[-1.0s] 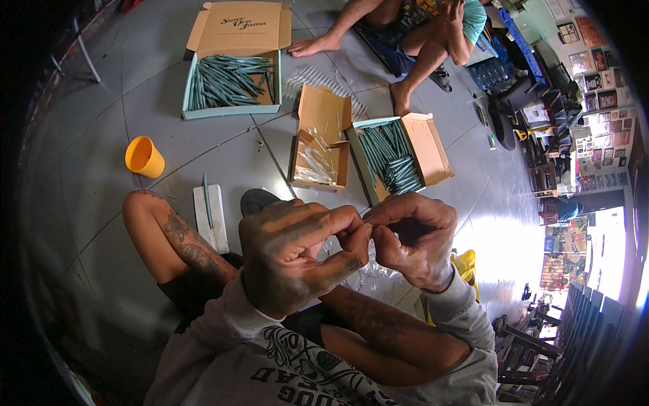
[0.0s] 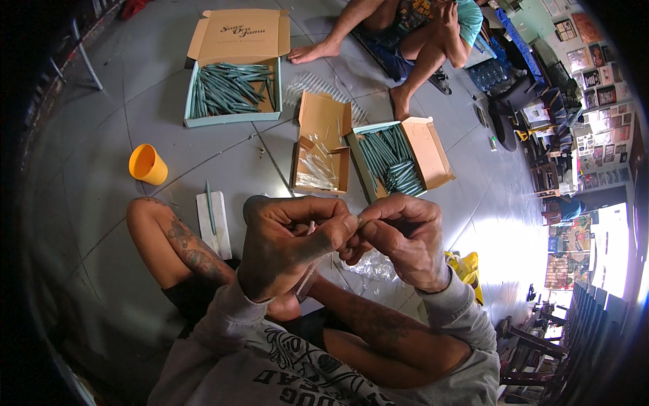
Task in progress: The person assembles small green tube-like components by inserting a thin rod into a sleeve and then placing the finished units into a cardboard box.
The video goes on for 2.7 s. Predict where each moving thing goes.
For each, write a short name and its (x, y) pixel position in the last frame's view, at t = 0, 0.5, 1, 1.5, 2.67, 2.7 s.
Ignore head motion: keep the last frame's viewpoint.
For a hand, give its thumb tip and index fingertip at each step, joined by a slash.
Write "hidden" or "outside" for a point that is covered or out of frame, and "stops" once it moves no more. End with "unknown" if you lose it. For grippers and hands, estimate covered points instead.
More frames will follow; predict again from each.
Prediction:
clear plastic sleeve: (322, 258) (346, 230) (361, 234) (360, 236) (323, 258) (324, 258)
left hand: (352, 223)/(347, 237) (353, 227)/(347, 229) (357, 237)/(348, 212) (343, 245)/(353, 233) (346, 223)/(347, 230) (345, 223)/(345, 231)

